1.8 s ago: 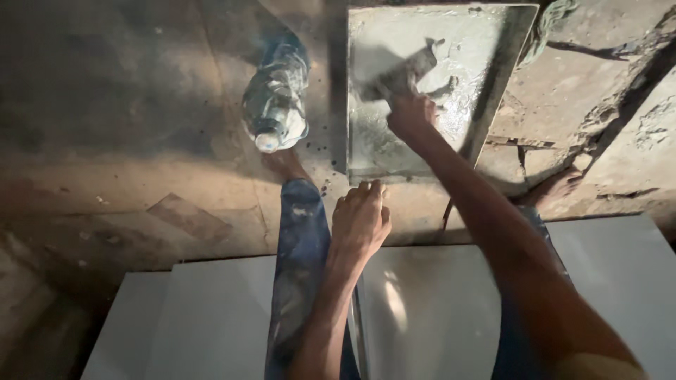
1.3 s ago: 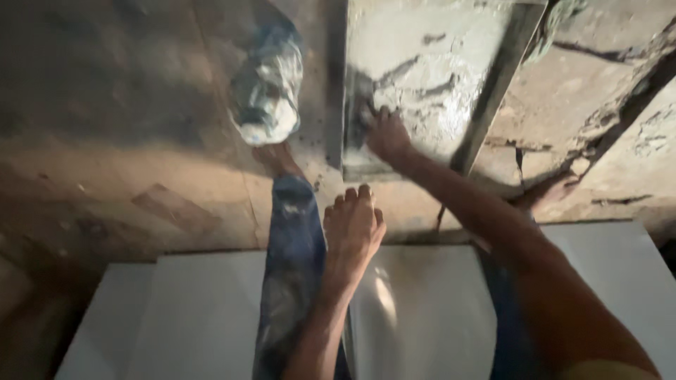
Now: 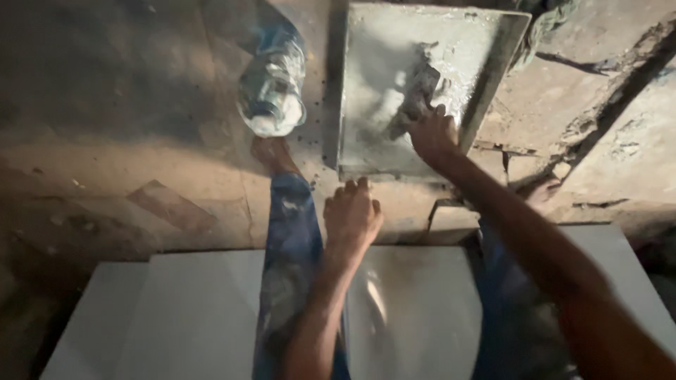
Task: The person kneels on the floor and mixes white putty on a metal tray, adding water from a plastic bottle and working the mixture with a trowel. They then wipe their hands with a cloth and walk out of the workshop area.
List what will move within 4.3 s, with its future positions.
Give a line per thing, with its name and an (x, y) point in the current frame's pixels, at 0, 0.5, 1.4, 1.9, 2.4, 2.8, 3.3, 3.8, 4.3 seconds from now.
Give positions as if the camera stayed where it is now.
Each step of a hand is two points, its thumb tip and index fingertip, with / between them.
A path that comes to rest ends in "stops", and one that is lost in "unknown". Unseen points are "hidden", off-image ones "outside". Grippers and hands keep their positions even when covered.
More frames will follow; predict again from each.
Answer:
flat metal putty scraper: (416, 98) (396, 173) (394, 139) (405, 146) (417, 101) (396, 177) (422, 144) (453, 139) (439, 109)
left hand: (372, 201)/(363, 185) (353, 198)/(352, 188) (373, 196)/(368, 175) (363, 203)/(364, 190) (363, 202)/(359, 191) stops
right hand: (415, 131)/(403, 120) (411, 156)/(397, 150) (374, 148)/(383, 121) (384, 142)/(393, 121) (392, 131)/(398, 107) (414, 159)/(396, 155) (450, 140)/(433, 128) (464, 134)/(448, 132) (450, 99)/(432, 94)

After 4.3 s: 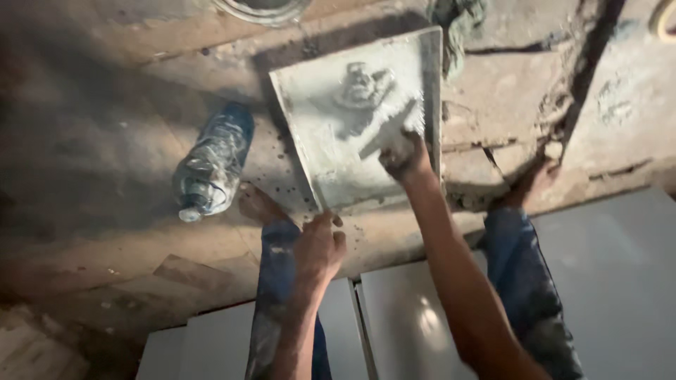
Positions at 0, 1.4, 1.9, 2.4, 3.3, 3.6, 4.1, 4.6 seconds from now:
flat metal putty scraper: (391, 131) (388, 95) (376, 94) (366, 165) (374, 69) (373, 62) (372, 124) (374, 186)
left hand: (336, 233)/(335, 222) (339, 242)/(337, 230) (339, 236)/(336, 220) (335, 238)/(335, 226) (346, 239)/(343, 227) (347, 239)/(344, 229) (330, 231)/(323, 209) (330, 233)/(328, 221)
right hand: (397, 120)/(381, 119) (360, 135)/(369, 125) (362, 132)/(364, 120) (348, 161)/(348, 140) (363, 89)/(361, 68) (366, 82)/(364, 62) (354, 141)/(355, 121) (384, 173)/(368, 166)

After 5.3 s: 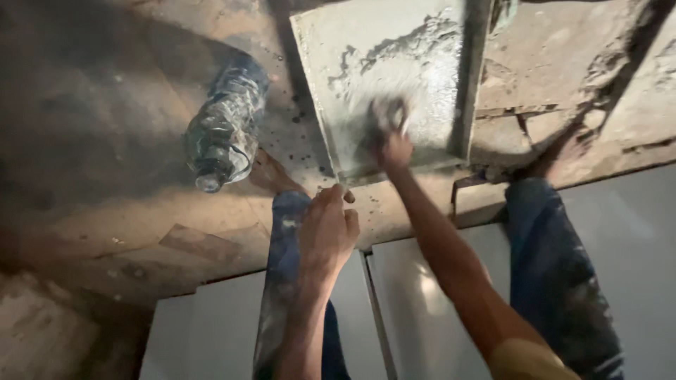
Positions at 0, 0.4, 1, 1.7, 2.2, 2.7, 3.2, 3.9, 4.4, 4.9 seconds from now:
flat metal putty scraper: (389, 114) (391, 128) (413, 73) (401, 130) (405, 93) (408, 111) (395, 62) (390, 107) (402, 117) (422, 65)
right hand: (379, 137)/(379, 108) (388, 141)/(385, 123) (387, 127)/(388, 100) (383, 150)/(393, 123) (434, 84)/(415, 73) (411, 108)/(412, 94) (406, 57)/(396, 47) (382, 135)/(375, 106) (393, 127)/(376, 101) (401, 109)/(393, 84)

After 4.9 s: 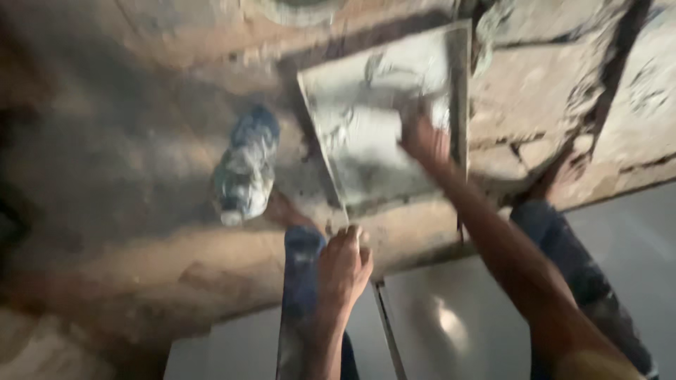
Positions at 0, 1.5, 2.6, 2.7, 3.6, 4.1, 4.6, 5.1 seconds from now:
flat metal putty scraper: (416, 108) (405, 94) outside outside outside hidden hidden hidden
left hand: (365, 246)/(361, 235) (371, 244)/(366, 227) (434, 280)/(547, 196) (446, 288)/(577, 209) unknown
right hand: (401, 146)/(391, 125) (389, 128)/(379, 108) outside outside outside unknown

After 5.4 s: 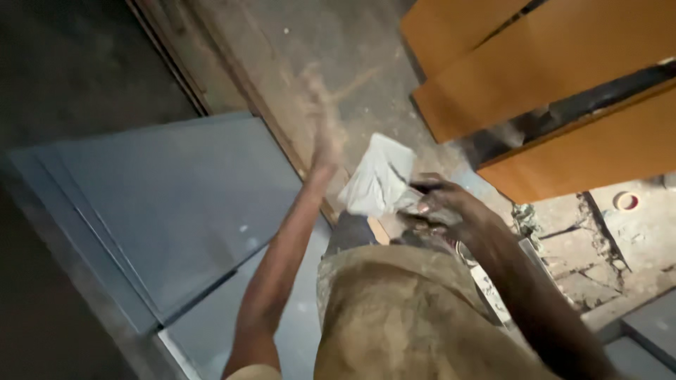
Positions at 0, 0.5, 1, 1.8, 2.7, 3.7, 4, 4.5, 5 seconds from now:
flat metal putty scraper: (384, 182) (461, 196) (600, 349) outside (503, 308) (505, 298) (505, 298) (499, 305) (507, 284)
left hand: (328, 122)/(323, 108) (395, 171)/(407, 161) (564, 265)/(562, 257) (583, 364)/(578, 352) (455, 312)/(449, 301) (441, 295)/(437, 289) (446, 298)/(442, 292) (460, 303)/(453, 296) (455, 303)/(449, 298)
right hand: (430, 204)/(415, 182) (429, 230)/(434, 217) (518, 341)/(542, 319) outside (492, 307)/(495, 309) (505, 266)/(496, 266) (525, 274)/(518, 274) (488, 317)/(494, 312) (497, 294)/(499, 282)

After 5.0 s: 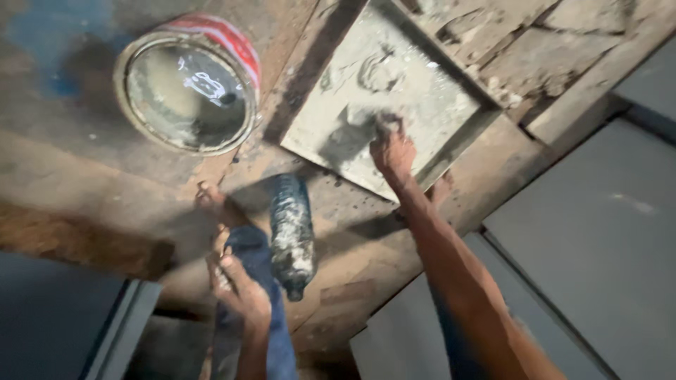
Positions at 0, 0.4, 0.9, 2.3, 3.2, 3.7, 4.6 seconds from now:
flat metal putty scraper: (378, 118) (380, 110) (380, 99) (371, 60) (333, 93) (334, 117) (416, 161)
left hand: (225, 254)/(228, 233) (224, 255)/(227, 232) (233, 249)/(232, 232) (243, 248)/(247, 232) (247, 250)/(252, 231) (253, 247)/(256, 227) (254, 240)/(259, 222)
right hand: (380, 134)/(379, 108) (381, 125)/(388, 112) (381, 113)/(389, 101) (365, 79)/(384, 73) (345, 100)/(342, 93) (348, 138)/(332, 133) (420, 167)/(419, 148)

